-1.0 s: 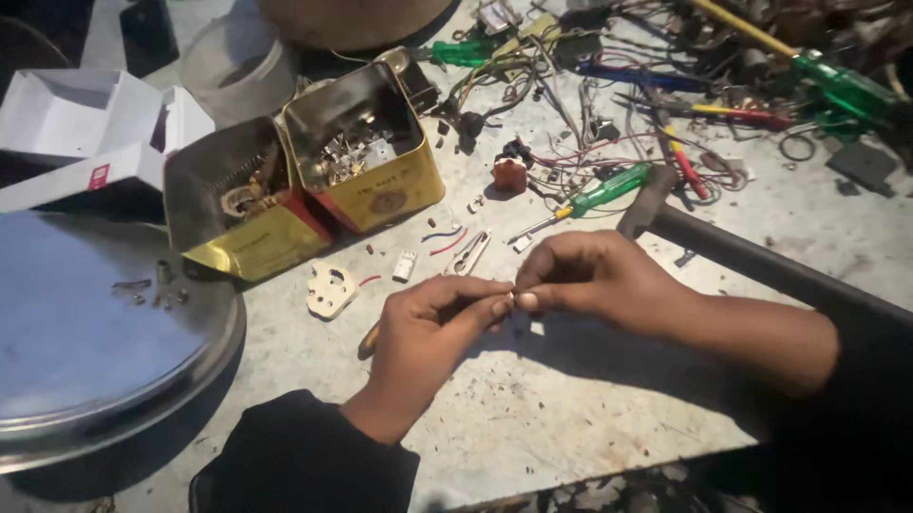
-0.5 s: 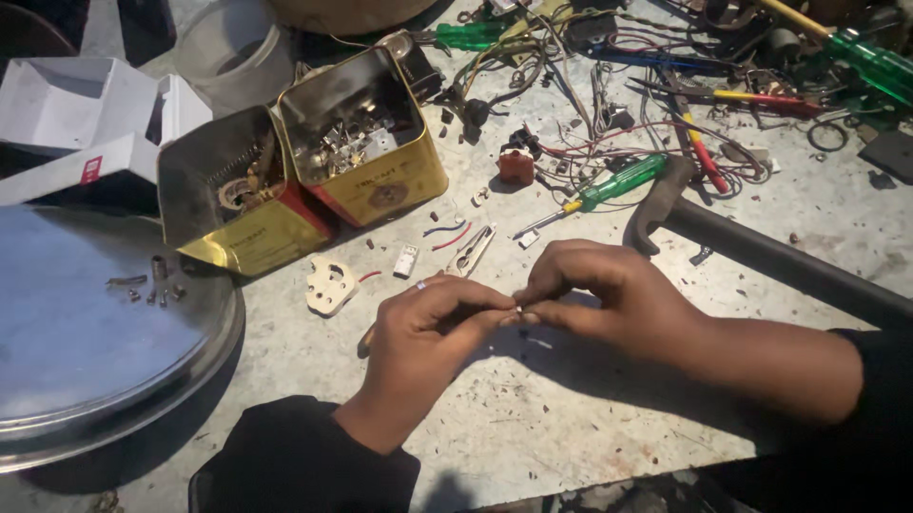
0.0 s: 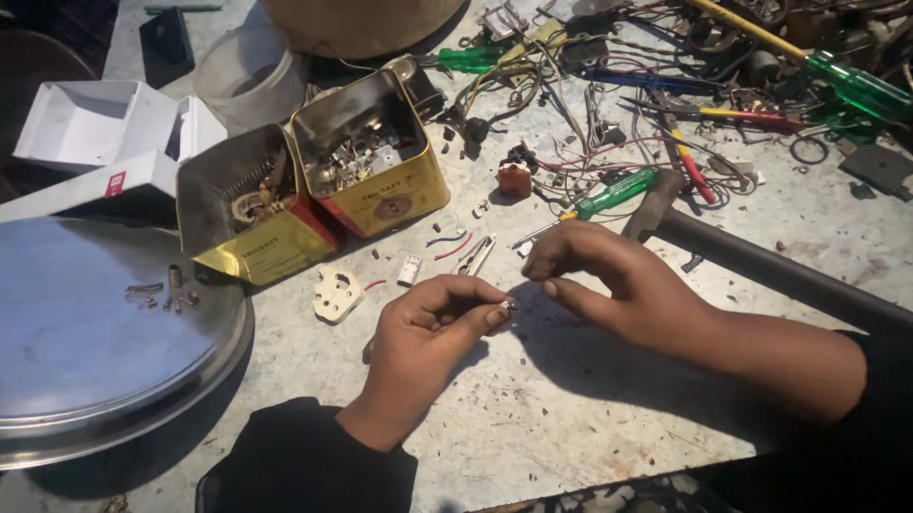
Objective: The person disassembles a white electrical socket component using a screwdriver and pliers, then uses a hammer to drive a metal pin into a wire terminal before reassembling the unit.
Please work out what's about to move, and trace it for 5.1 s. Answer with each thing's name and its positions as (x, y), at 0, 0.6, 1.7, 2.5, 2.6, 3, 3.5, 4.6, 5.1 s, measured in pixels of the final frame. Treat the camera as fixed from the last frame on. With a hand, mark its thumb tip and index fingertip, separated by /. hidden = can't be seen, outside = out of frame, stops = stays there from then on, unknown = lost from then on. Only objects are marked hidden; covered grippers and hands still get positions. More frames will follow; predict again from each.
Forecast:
small metal wire terminal: (509, 304) (518, 309) (516, 313) (519, 317) (520, 319) (521, 318) (518, 312) (525, 325) (517, 313)
left hand: (493, 315)/(499, 301) (499, 320)/(503, 305) (506, 327)/(508, 303) (508, 334)/(509, 306) (516, 338)/(510, 307) (508, 331)/(508, 312) (507, 329)/(511, 302) (515, 339)/(520, 314) (511, 325)/(506, 300)
right hand: (550, 291)/(539, 275) (542, 322)/(527, 300) (540, 319)/(527, 298) (544, 331)/(536, 312) (546, 332)/(537, 315) (544, 323)/(530, 310) (543, 325)/(535, 313) (543, 314)/(535, 327) (537, 333)/(533, 313)

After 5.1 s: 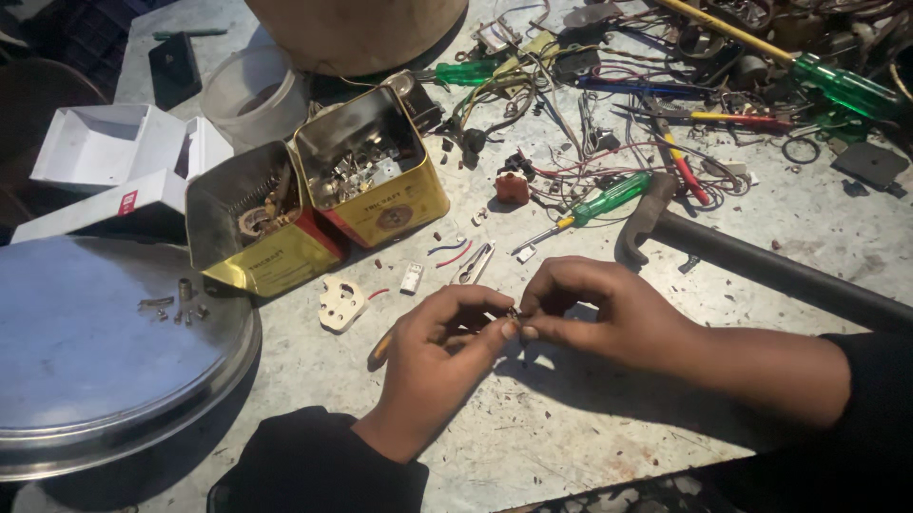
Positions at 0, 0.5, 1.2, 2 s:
right hand: (535, 336)/(531, 316) (539, 317)/(527, 301) (537, 324)/(532, 311) (538, 330)/(534, 311)

